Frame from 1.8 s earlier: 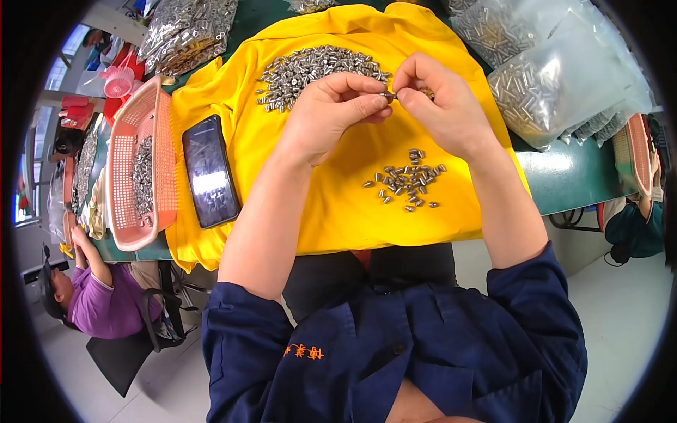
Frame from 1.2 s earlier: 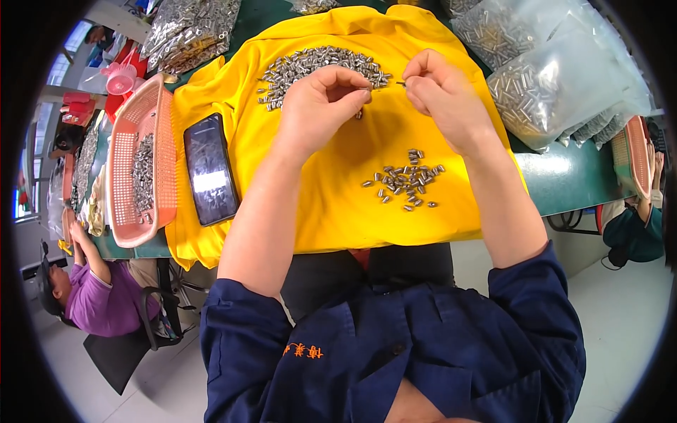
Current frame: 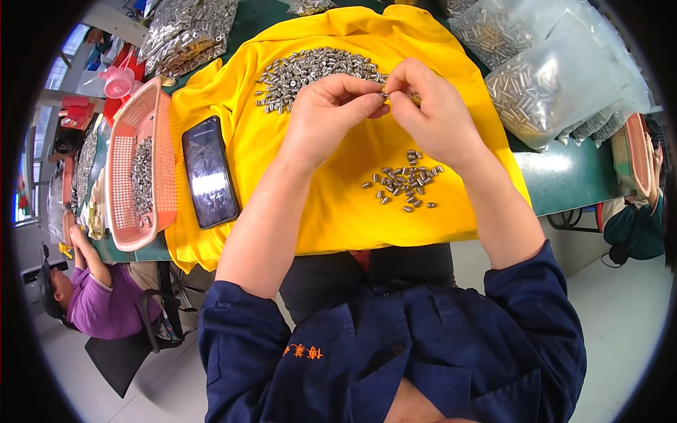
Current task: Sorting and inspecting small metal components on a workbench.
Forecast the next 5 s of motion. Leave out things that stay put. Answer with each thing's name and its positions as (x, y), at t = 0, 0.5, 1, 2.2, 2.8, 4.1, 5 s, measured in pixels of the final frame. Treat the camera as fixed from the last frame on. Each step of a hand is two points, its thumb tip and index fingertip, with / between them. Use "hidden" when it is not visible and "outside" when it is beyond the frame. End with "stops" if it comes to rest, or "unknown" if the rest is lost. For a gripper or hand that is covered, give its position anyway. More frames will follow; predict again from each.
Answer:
thin metal gauge pin: (389, 95) (405, 72) (393, 77) (387, 100) (390, 94) (390, 98) (400, 80)
left hand: (376, 96)/(379, 89) (360, 122)/(369, 112) (350, 119)/(354, 111) (373, 106)/(377, 96) (361, 100)/(367, 92) (358, 97)/(360, 91) (372, 99)/(376, 90)
right hand: (395, 96)/(395, 89) (412, 73)/(410, 70) (404, 80)/(402, 75) (394, 101)/(395, 92) (398, 91)/(399, 82) (404, 90)/(400, 85) (411, 80)/(409, 75)

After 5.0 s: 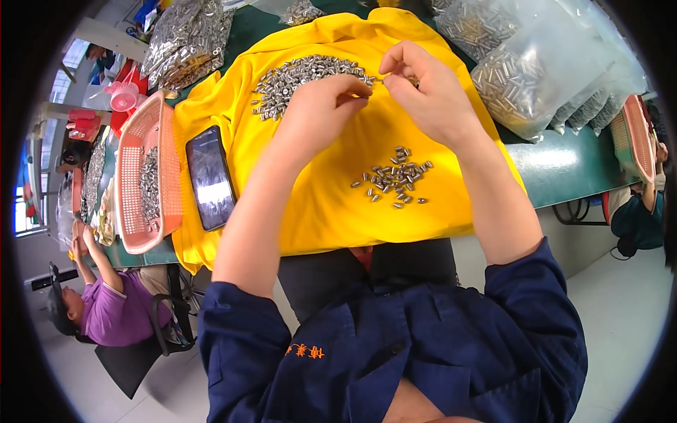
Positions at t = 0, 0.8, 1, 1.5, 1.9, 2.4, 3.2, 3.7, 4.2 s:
thin metal gauge pin: (381, 80) (370, 102) (383, 84) (372, 97) (372, 99) (397, 68) (377, 91) (376, 102) (372, 106)
small metal sleeve: hidden (366, 104) (346, 98) (361, 99) (367, 102) hidden hidden hidden hidden
left hand: (359, 101)/(363, 92) (361, 107)/(362, 99) (350, 101)/(351, 93) (349, 98)/(353, 89) (354, 101)/(359, 92) (360, 120)/(365, 110) (354, 112)/(357, 103) (360, 105)/(364, 95) (357, 108)/(360, 99)
right hand: (391, 79)/(390, 75) (378, 102)/(378, 97) (389, 85)/(385, 84) (383, 94)/(380, 90) (380, 97)/(377, 93) (397, 74)/(395, 72) (389, 86)/(385, 82) (385, 97)/(381, 95) (378, 99)/(377, 97)

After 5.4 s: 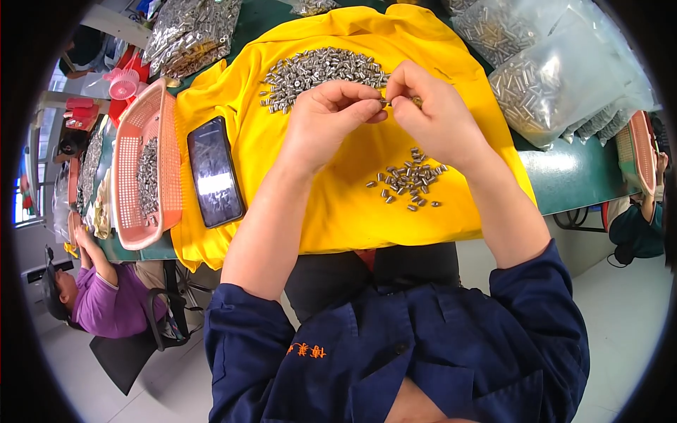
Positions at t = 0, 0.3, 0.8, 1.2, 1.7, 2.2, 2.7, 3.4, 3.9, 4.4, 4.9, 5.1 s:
thin metal gauge pin: (389, 103) (412, 72) (404, 73) (395, 92) (393, 101) (385, 107) (388, 99) (388, 99) (406, 70) (399, 76) (396, 83) (388, 93)
small metal sleeve: hidden hidden hidden hidden hidden hidden hidden hidden hidden hidden (362, 77) (374, 93)
left hand: (372, 100)/(375, 93) (388, 130)/(393, 119) (321, 121)/(325, 112) (372, 100)/(375, 91) (374, 101)/(380, 92) (369, 106)/(370, 97) (362, 96)/(368, 87) (372, 99)/(373, 92) (354, 110)/(360, 100) (344, 110)/(345, 104) (352, 77)/(356, 71) (365, 91)/(370, 80)
right hand: (396, 99)/(393, 96) (417, 74)/(413, 73) (413, 75)/(409, 72) (404, 91)/(401, 88) (401, 98)/(400, 94) (397, 103)/(398, 99) (399, 97)/(396, 92) (397, 97)/(395, 94) (415, 73)/(413, 70) (410, 78)/(409, 73) (407, 82)/(404, 77) (401, 93)/(397, 89)

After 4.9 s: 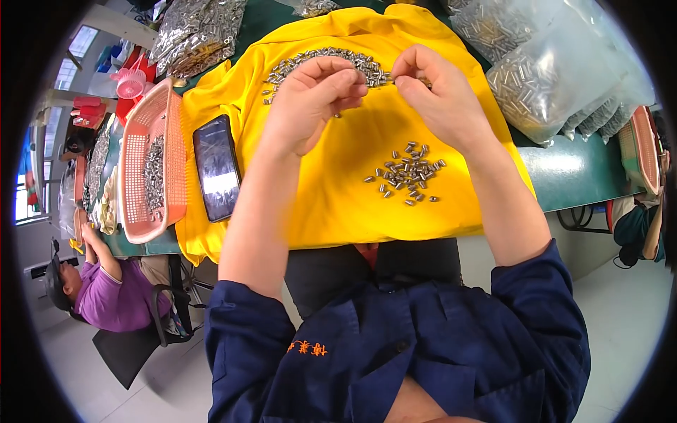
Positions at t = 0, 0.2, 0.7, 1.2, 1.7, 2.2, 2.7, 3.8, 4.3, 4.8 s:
thin metal gauge pin: (391, 80) (384, 91) (385, 98) (389, 83) (385, 94) (386, 98) (399, 81) (393, 83) (386, 87) (385, 99)
small metal sleeve: (359, 76) (370, 91) (381, 100) (373, 97) (377, 96) (380, 99) (369, 91) hidden hidden hidden
left hand: (349, 76)/(352, 70) (361, 90)/(366, 79) (372, 99)/(374, 91) (363, 101)/(371, 93) (364, 93)/(371, 84) (369, 97)/(374, 87) (364, 92)/(367, 86) (351, 106)/(356, 96) (352, 101)/(356, 92) (370, 101)/(373, 91)
right hand: (402, 79)/(399, 75) (397, 90)/(393, 87) (392, 99)/(391, 95) (400, 83)/(399, 80) (395, 92)/(392, 90) (394, 96)/(393, 92) (406, 81)/(402, 80) (402, 84)/(399, 80) (396, 87)/(394, 83) (395, 96)/(392, 92)

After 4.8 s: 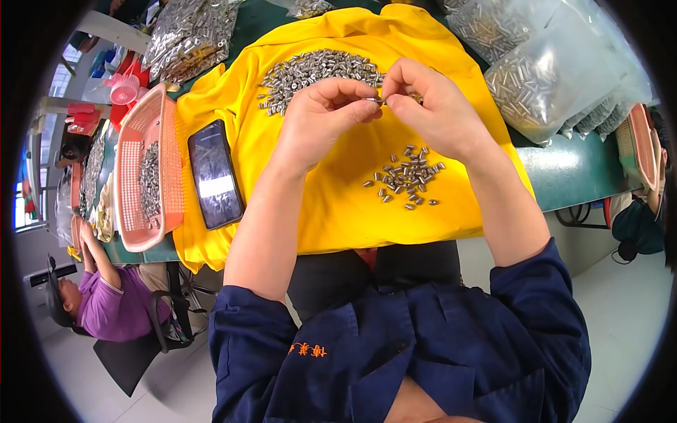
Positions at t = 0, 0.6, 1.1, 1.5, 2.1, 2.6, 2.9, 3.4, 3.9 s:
thin metal gauge pin: (384, 102) (384, 100) (384, 102) (384, 103) (389, 105) (386, 101) (382, 116) (439, 77) (440, 84)
small metal sleeve: (374, 100) (379, 101) (381, 102) (380, 103) (380, 106) (383, 102) (377, 118) hidden hidden
left hand: (369, 104)/(371, 94) (374, 105)/(376, 95) (373, 105)/(373, 97) (370, 104)/(373, 93) (368, 108)/(371, 98) (374, 110)/(377, 99) (370, 121)/(369, 111) outside (287, 5)/(288, 4)
right hand: (394, 99)/(391, 95) (390, 99)/(391, 96) (390, 101)/(391, 96) (392, 101)/(392, 94) (400, 101)/(398, 96) (390, 101)/(392, 95) (390, 114)/(391, 107) (453, 79)/(456, 72) (451, 86)/(452, 82)

